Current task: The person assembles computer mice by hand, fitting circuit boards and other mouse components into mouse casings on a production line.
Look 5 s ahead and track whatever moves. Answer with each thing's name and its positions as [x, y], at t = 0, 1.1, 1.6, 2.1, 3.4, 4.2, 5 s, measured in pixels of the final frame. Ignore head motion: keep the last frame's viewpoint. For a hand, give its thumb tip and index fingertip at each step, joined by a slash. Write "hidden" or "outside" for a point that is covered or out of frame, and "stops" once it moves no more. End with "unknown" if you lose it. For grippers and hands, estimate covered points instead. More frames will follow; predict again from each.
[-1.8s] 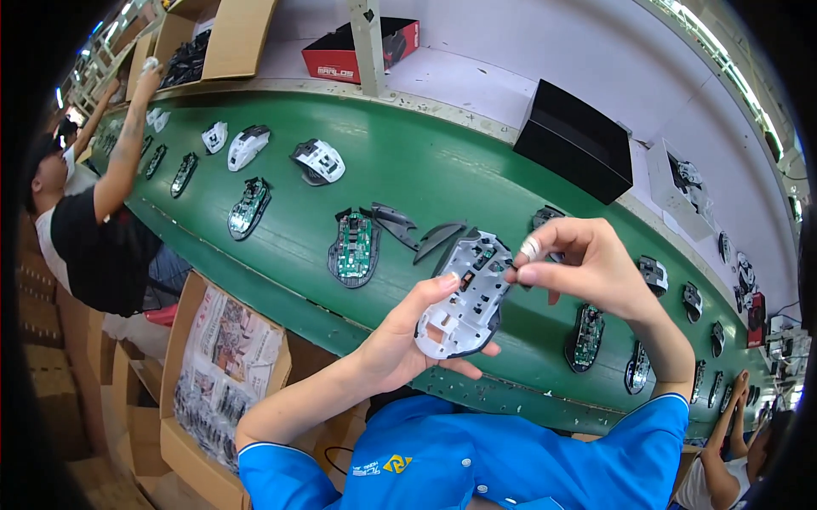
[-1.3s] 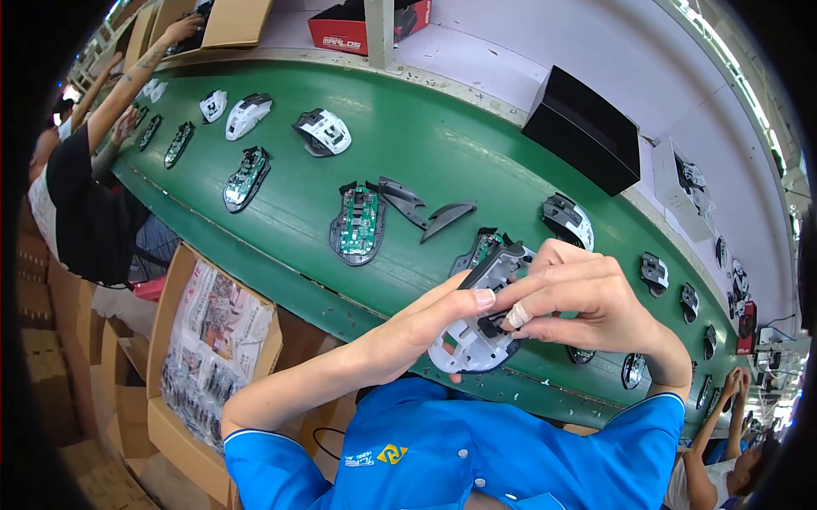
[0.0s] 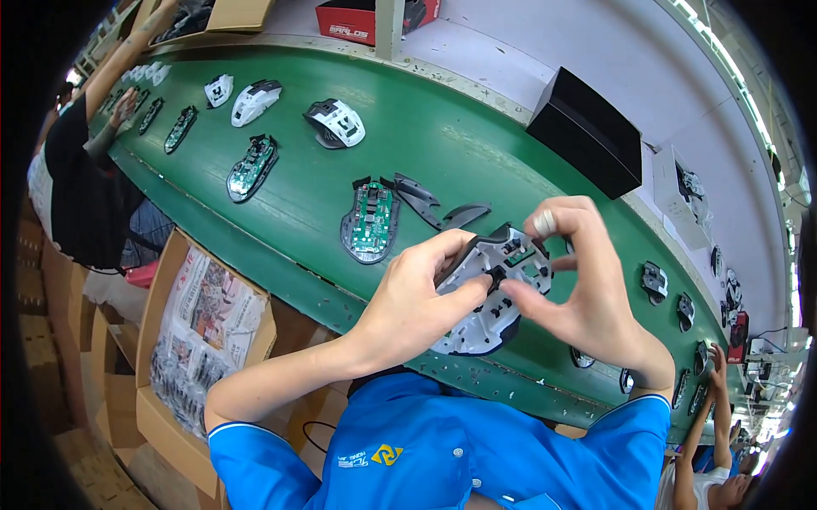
white and black mouse top shell: [492, 291] [510, 251] [505, 251] [529, 137] [521, 171] stops
white and black mouse top shell: [334, 124] [334, 124] [334, 124] [334, 124] [436, 270] [454, 297] [479, 331]
black curved side panel: [463, 215] [463, 215] [463, 215] [463, 215] [500, 256] [479, 328] [499, 379]
small black button insert: [494, 277] [495, 251] [484, 251] hidden hidden hidden hidden
left hand: [485, 288]/[491, 263] [476, 278]/[479, 208] [465, 274]/[465, 211] [332, 138]/[297, 98] [431, 223]/[442, 265] [441, 385]/[443, 258] [444, 394]/[459, 272]
right hand: [517, 292]/[531, 228] [499, 265]/[556, 189] [483, 270]/[535, 202] [544, 149]/[545, 122] [518, 283]/[492, 225] [491, 347]/[488, 276] [523, 386]/[493, 233]

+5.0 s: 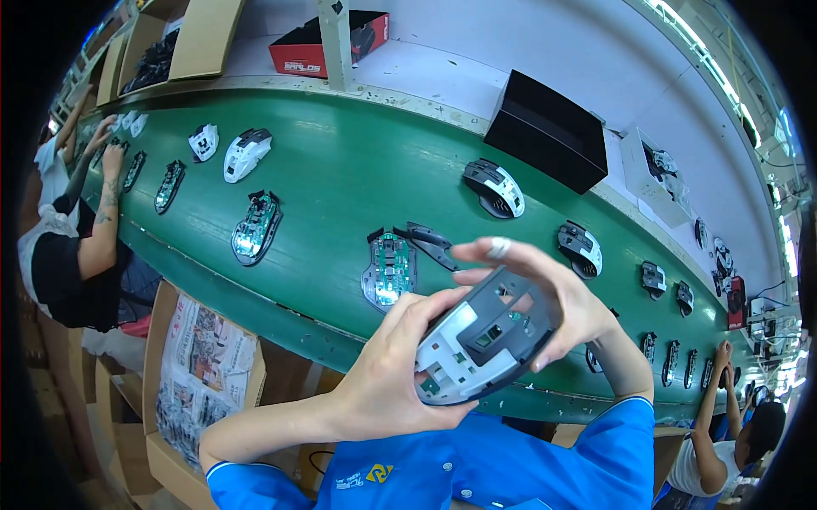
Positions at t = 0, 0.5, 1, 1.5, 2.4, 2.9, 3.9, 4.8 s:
white and black mouse top shell: [485, 337] [469, 311] [455, 319] [357, 244] [352, 221] [409, 259] [420, 345] [414, 294]
black curved side panel: [511, 372] [507, 336] [489, 347] [349, 285] [333, 235] [434, 306] [462, 380] [477, 302]
small black button insert: hidden hidden hidden hidden hidden [471, 249] [426, 331] [411, 277]
left hand: [464, 397]/[460, 286] [463, 381]/[448, 279] [460, 368]/[441, 272] [335, 271]/[353, 232] [308, 206]/[365, 220] [384, 244]/[435, 263] [420, 340]/[430, 302] [400, 291]/[404, 255]
right hand: [533, 375]/[484, 248] [536, 342]/[470, 242] [496, 369]/[467, 252] [576, 133]/[572, 111] [524, 131]/[521, 124] [499, 243]/[485, 216] [469, 344]/[444, 269] [430, 310]/[468, 203]

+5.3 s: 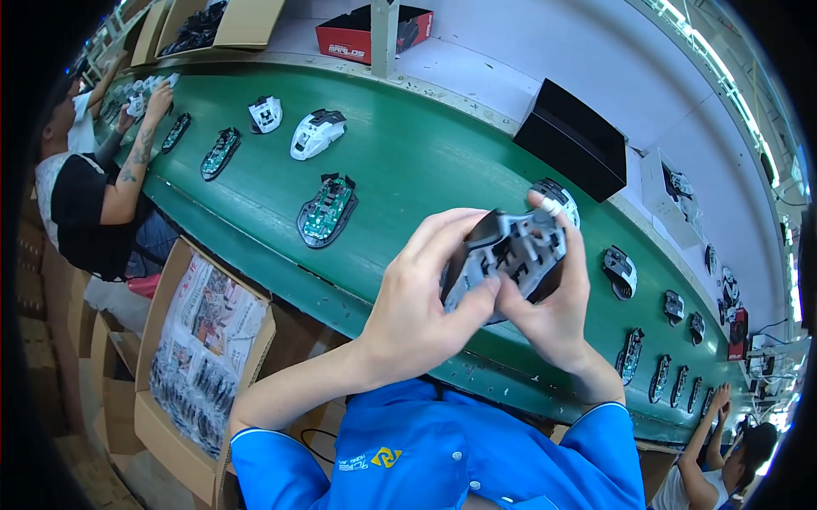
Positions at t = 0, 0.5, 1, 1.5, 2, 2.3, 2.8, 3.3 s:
white and black mouse top shell: [504, 261] [504, 261] [498, 254] [488, 235] [494, 159] [498, 168] stops
white and black mouse top shell: [318, 134] [318, 134] [318, 134] [318, 134] [318, 134] [318, 134] [380, 136] [454, 248]
black curved side panel: [546, 282] [544, 284] [536, 280] [531, 259] [506, 204] [493, 179] stops
black curved side panel: [504, 240] [504, 240] [504, 240] [504, 240] [504, 240] [505, 252] [540, 224] [489, 281]
small black button insert: [493, 259] [487, 262] [481, 256] [473, 234] hidden hidden hidden hidden
left hand: [484, 281]/[485, 223] [473, 278]/[473, 228] [471, 272]/[466, 227] [465, 257]/[443, 189] [333, 239]/[317, 179] [316, 151]/[288, 112] [382, 136]/[380, 133] [434, 295]/[440, 224]
right hand: [497, 277]/[536, 194] [491, 276]/[534, 203] [484, 273]/[524, 198] [486, 248]/[507, 183] [503, 184]/[496, 154] [511, 270]/[510, 242] [567, 208]/[555, 186] [521, 275]/[516, 251]

